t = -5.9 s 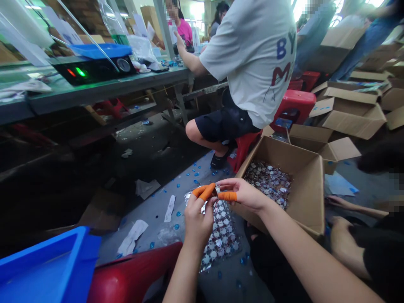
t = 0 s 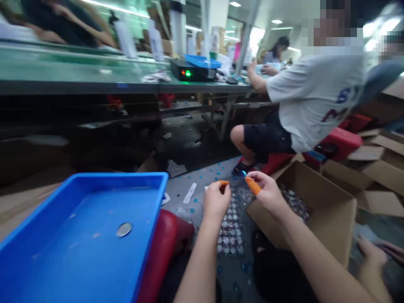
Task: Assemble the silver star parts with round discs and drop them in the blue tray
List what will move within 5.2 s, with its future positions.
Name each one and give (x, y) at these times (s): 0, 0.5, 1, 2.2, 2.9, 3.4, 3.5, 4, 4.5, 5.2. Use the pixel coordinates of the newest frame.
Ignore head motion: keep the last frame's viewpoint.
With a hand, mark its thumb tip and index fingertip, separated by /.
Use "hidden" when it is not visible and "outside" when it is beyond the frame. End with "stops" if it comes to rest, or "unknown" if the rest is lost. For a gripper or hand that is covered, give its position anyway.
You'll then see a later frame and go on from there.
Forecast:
round silver disc: (244, 174) (256, 178) stops
blue protective film: (244, 174) (256, 178) hidden hidden hidden hidden hidden hidden hidden (257, 178)
left hand: (234, 185)/(233, 185) (258, 183)/(253, 181) (261, 183)/(255, 181) (257, 183)/(253, 185) (258, 182)/(253, 182) (256, 181)/(252, 183) (258, 182)/(253, 183) (257, 183)/(253, 185) (261, 183)/(255, 183) (258, 185)/(258, 185)
right hand: (243, 185)/(245, 180) (262, 186)/(258, 183) (262, 183)/(260, 182) (258, 187)/(255, 185) stops

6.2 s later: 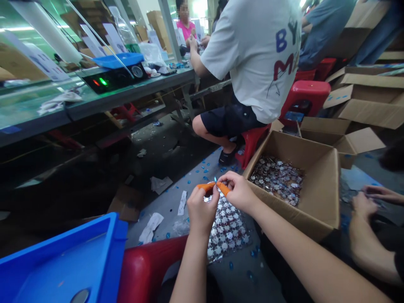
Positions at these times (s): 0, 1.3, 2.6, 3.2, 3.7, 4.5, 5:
round silver disc: (215, 180) (216, 181) (216, 180) (216, 183) (218, 183) (255, 192) (241, 175)
left hand: (216, 188)/(217, 186) (216, 187)/(215, 185) (216, 184)/(214, 184) (212, 187)/(211, 187) (209, 186)/(207, 187) unknown
right hand: (219, 187)/(217, 186) (219, 188)/(219, 187) (215, 186)/(218, 182) (220, 185)/(219, 186) (223, 185)/(225, 186) (276, 190)/(252, 192) (247, 173)/(241, 173)

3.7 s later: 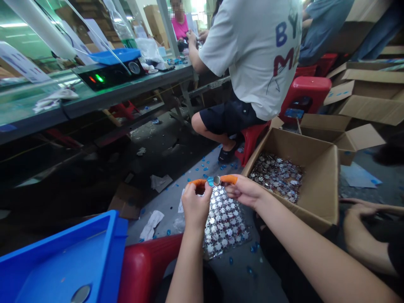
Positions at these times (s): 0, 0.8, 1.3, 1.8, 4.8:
round silver disc: (217, 180) (254, 188) (240, 172) (226, 165) hidden
right hand: (223, 182)/(224, 183) (275, 186)/(251, 188) (247, 170)/(240, 170) (231, 166)/(231, 165) unknown

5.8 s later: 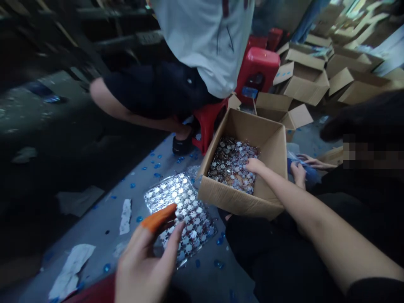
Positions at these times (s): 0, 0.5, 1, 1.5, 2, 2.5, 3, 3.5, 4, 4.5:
round silver disc: hidden (123, 229) (132, 226) (146, 224) (153, 221) (154, 215) (147, 220) (146, 221) (144, 226) (153, 232)
silver star part: hidden (156, 206) (153, 208) (160, 214) (160, 215) (157, 217) (151, 219) (150, 220) (147, 224) (157, 229)
left hand: (179, 227)/(171, 211) (135, 236)/(116, 214) (140, 234)/(127, 212) (149, 233)/(141, 212) (152, 231)/(152, 212) (153, 231)/(148, 207) (142, 237)/(144, 211) (144, 236)/(140, 217) (139, 238)/(135, 221) (145, 242)/(146, 232)
right hand: (243, 161)/(245, 161) (172, 212)/(168, 214) (177, 214)/(165, 216) (172, 217)/(166, 221) (171, 219)/(166, 223) (160, 226)/(159, 223) (143, 242)/(154, 209) (142, 250)/(148, 208) (139, 250)/(146, 215) (150, 250)/(155, 219)

